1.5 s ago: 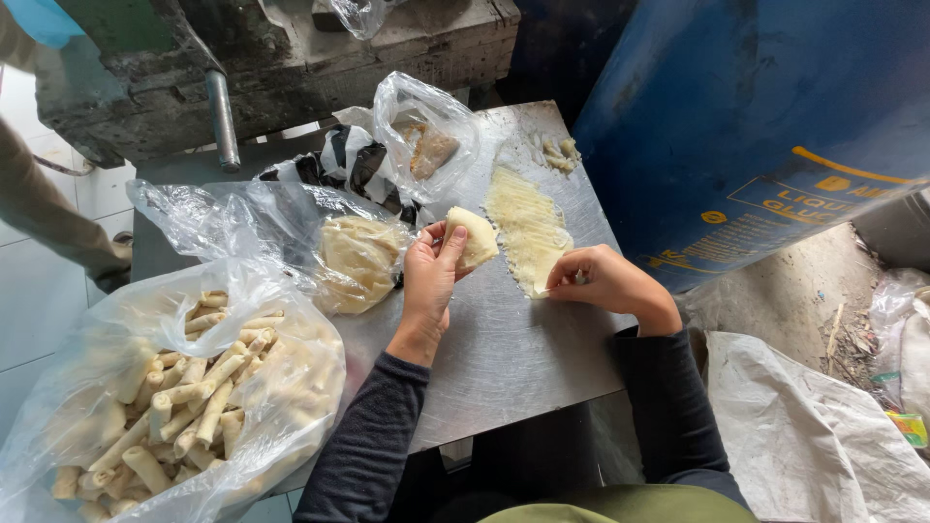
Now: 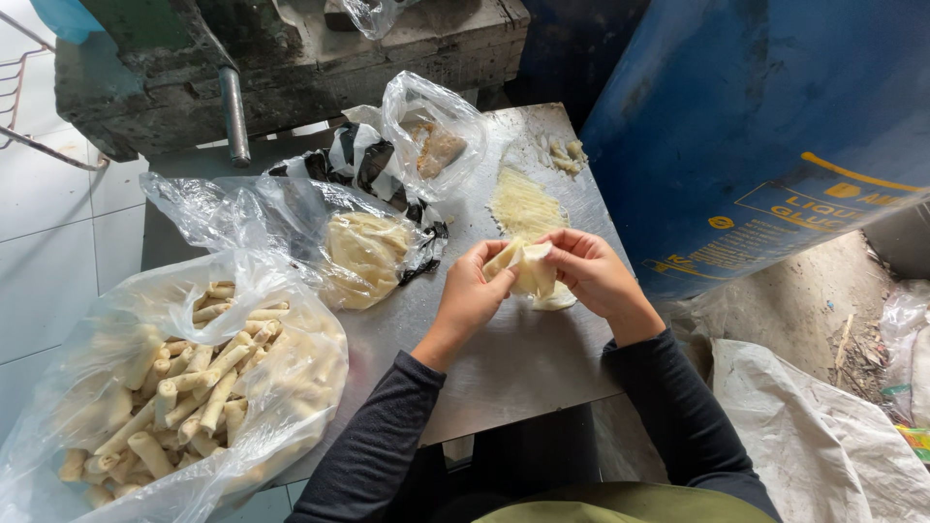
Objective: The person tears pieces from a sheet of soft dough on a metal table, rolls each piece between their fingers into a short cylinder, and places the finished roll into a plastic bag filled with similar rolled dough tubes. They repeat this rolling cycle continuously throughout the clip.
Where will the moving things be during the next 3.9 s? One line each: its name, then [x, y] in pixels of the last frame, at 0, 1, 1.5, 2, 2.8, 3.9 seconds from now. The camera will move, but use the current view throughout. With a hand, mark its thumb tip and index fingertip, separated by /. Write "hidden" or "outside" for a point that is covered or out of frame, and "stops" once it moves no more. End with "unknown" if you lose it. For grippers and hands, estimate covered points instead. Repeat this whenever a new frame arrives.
stack of dough wrappers: [507, 261] [475, 245] [482, 247] [514, 255] [338, 219] [328, 232]
thin dough wrapper: hidden hidden hidden hidden [564, 236] [551, 296]
thin dough wrapper: [538, 269] [583, 226] [547, 285] [556, 296] [556, 296] hidden
left hand: [520, 264]/[515, 247] [461, 232]/[463, 230] [468, 233]/[469, 230] [515, 271]/[512, 240] [316, 232]/[300, 197] [539, 273]/[501, 231]
right hand: [551, 251]/[539, 245] [578, 237]/[577, 234] [556, 308]/[555, 301] [536, 289]/[543, 248] [579, 225]/[574, 222] [568, 305]/[548, 277]

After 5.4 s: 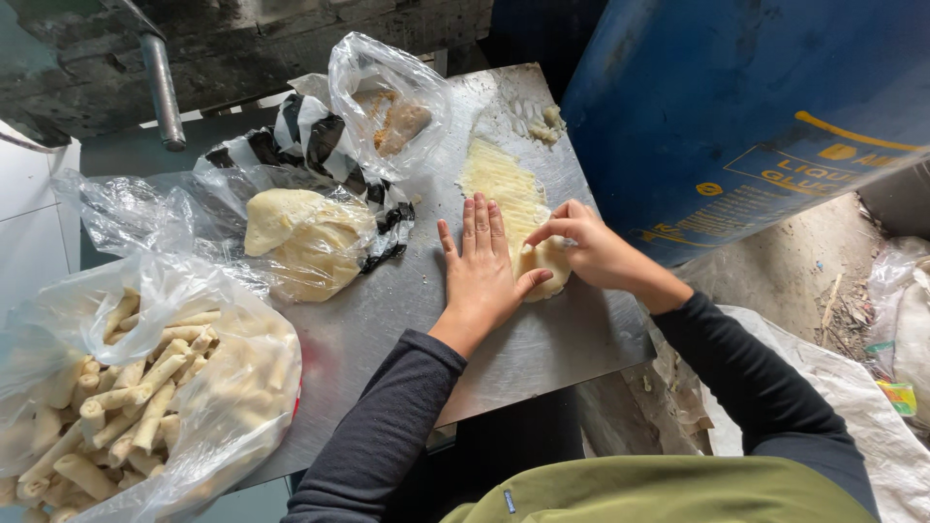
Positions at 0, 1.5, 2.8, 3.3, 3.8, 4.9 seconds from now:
left hand: [551, 273]/[489, 201] [558, 291]/[488, 215] stops
right hand: [571, 252]/[531, 249] [557, 226]/[513, 238] [590, 140]/[540, 135] [550, 204]/[497, 196] [553, 187]/[497, 183] [506, 121]/[446, 118]

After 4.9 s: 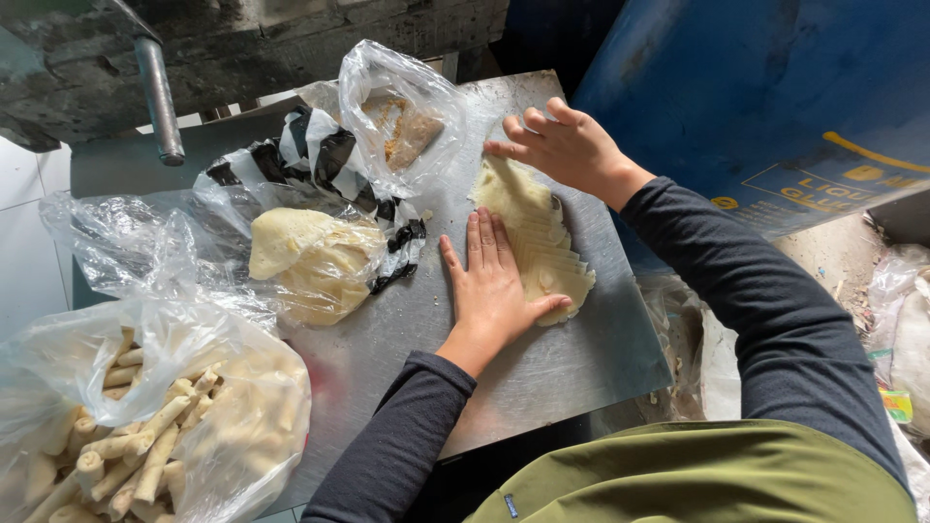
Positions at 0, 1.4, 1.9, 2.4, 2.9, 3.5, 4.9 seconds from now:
left hand: [569, 303]/[489, 214] [569, 301]/[490, 212] [568, 299]/[491, 211] [565, 297]/[486, 207] [564, 295]/[485, 207] [564, 300]/[486, 211] [530, 278]/[518, 277]
right hand: [518, 128]/[456, 124] [537, 181]/[493, 152] [568, 207]/[517, 184] [602, 217]/[552, 192] [619, 226]/[576, 195] [622, 174]/[571, 140] [549, 313]/[556, 292]

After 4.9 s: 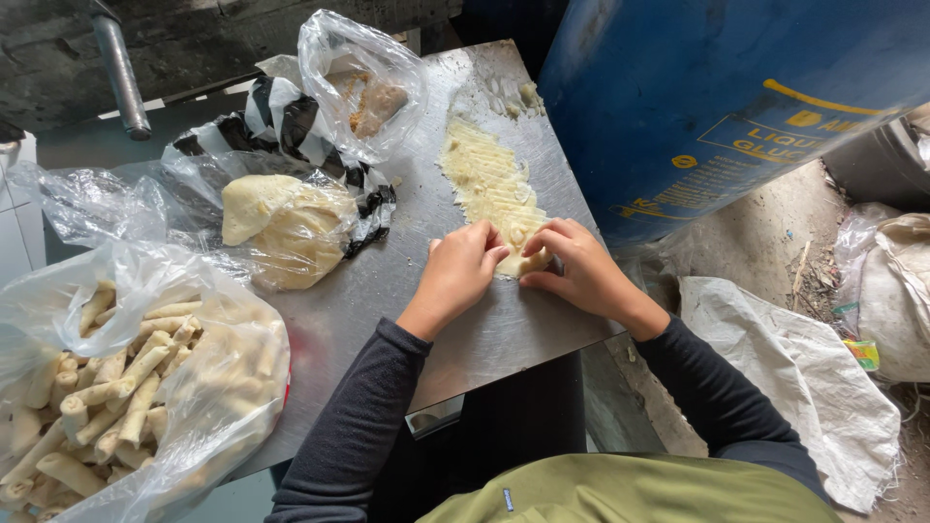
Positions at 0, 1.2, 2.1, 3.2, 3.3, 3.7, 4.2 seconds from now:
thin dough wrapper: [519, 257] [524, 255] [516, 256] [431, 269] [439, 268] stops
clear bag of brown filling: [360, 90] [360, 90] [360, 90] [360, 90] [360, 90] [381, 87] [393, 81]
left hand: [506, 248]/[494, 249] [497, 257]/[509, 247] [508, 261]/[507, 252] [398, 188]/[398, 187] [395, 187]/[395, 186] [413, 188]/[408, 182] [415, 181]/[405, 168]
right hand: [525, 280]/[531, 259] [547, 276]/[544, 257] [532, 268]/[531, 260] [438, 261]/[437, 247] [433, 229]/[429, 218] [390, 54]/[413, 46] [423, 11]/[427, 20]

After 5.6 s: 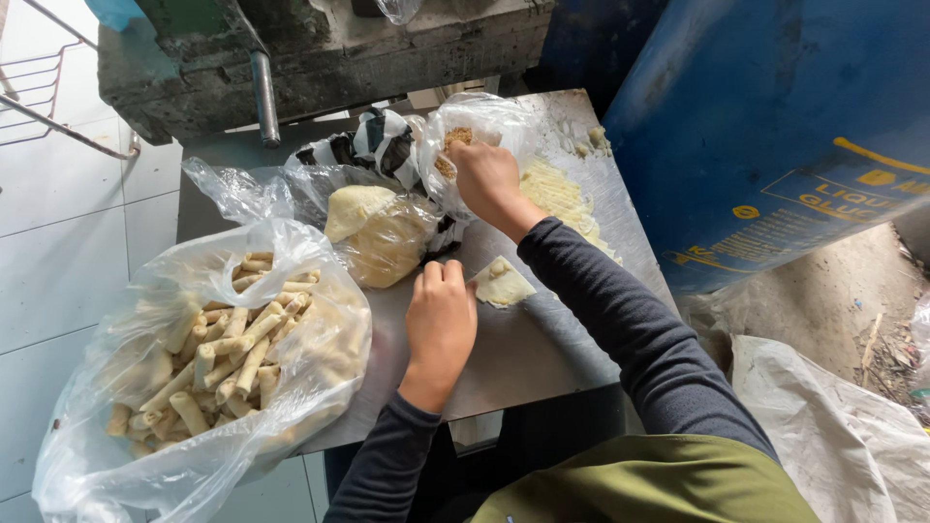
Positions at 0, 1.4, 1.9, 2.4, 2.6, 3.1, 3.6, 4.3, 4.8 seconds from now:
small clear plastic spoon: hidden [524, 227] [516, 279] [524, 278] [525, 293] [552, 213] hidden hidden hidden
left hand: [475, 283]/[459, 272] [479, 272]/[473, 272] [470, 279]/[466, 278] [466, 278]/[465, 276] [467, 277]/[466, 275] [473, 271]/[473, 271] [491, 284]/[486, 271] [494, 291]/[487, 284] [486, 280]/[479, 276]
right hand: [460, 155]/[458, 156] [568, 237]/[557, 230] [555, 284]/[545, 277] [592, 279]/[568, 276] [583, 295]/[562, 292] [592, 232]/[591, 226] [521, 266]/[528, 250] [506, 286]/[500, 271] [500, 295]/[492, 283]

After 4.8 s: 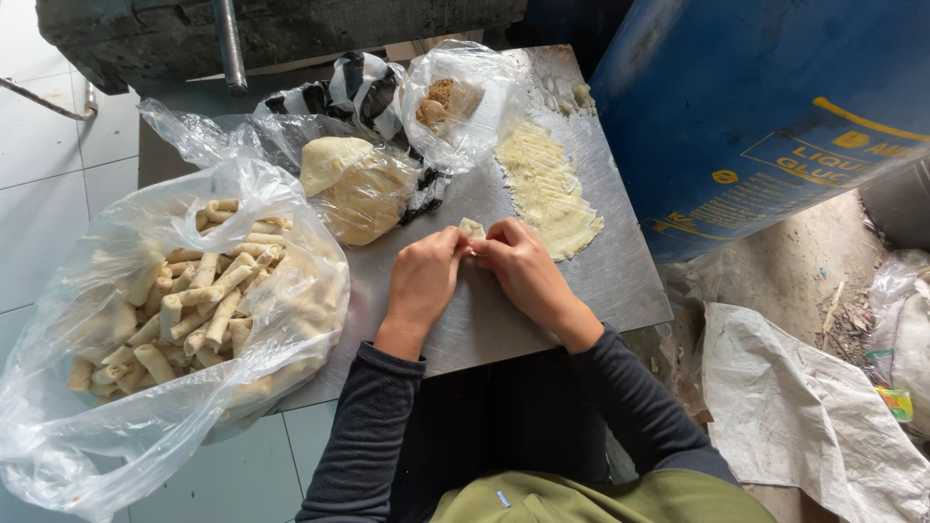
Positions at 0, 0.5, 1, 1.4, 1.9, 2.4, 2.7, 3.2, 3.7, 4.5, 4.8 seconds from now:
thin dough wrapper: [471, 235] [465, 225] [462, 223] [463, 220] [464, 217] [462, 208] [466, 204] hidden hidden hidden hidden
thin dough wrapper: hidden hidden hidden hidden hidden hidden hidden [564, 231] [559, 236] [575, 209] hidden
left hand: [468, 245]/[461, 241] [459, 234]/[452, 224] [463, 231]/[457, 231] [461, 228]/[455, 224] [453, 211]/[438, 210] [449, 172]/[439, 177] [467, 199]/[456, 191] [345, 254]/[328, 265] [471, 259]/[470, 256] [537, 245]/[544, 237] [479, 211]/[484, 211]
right hand: [482, 259]/[473, 247] [473, 240]/[484, 223] [472, 232]/[476, 224] [472, 229]/[476, 220] [471, 213]/[482, 209] [481, 161]/[480, 157] [530, 210]/[518, 199] [598, 228]/[594, 219] [555, 265]/[553, 250] [595, 170]/[588, 171] [529, 184]/[529, 179]

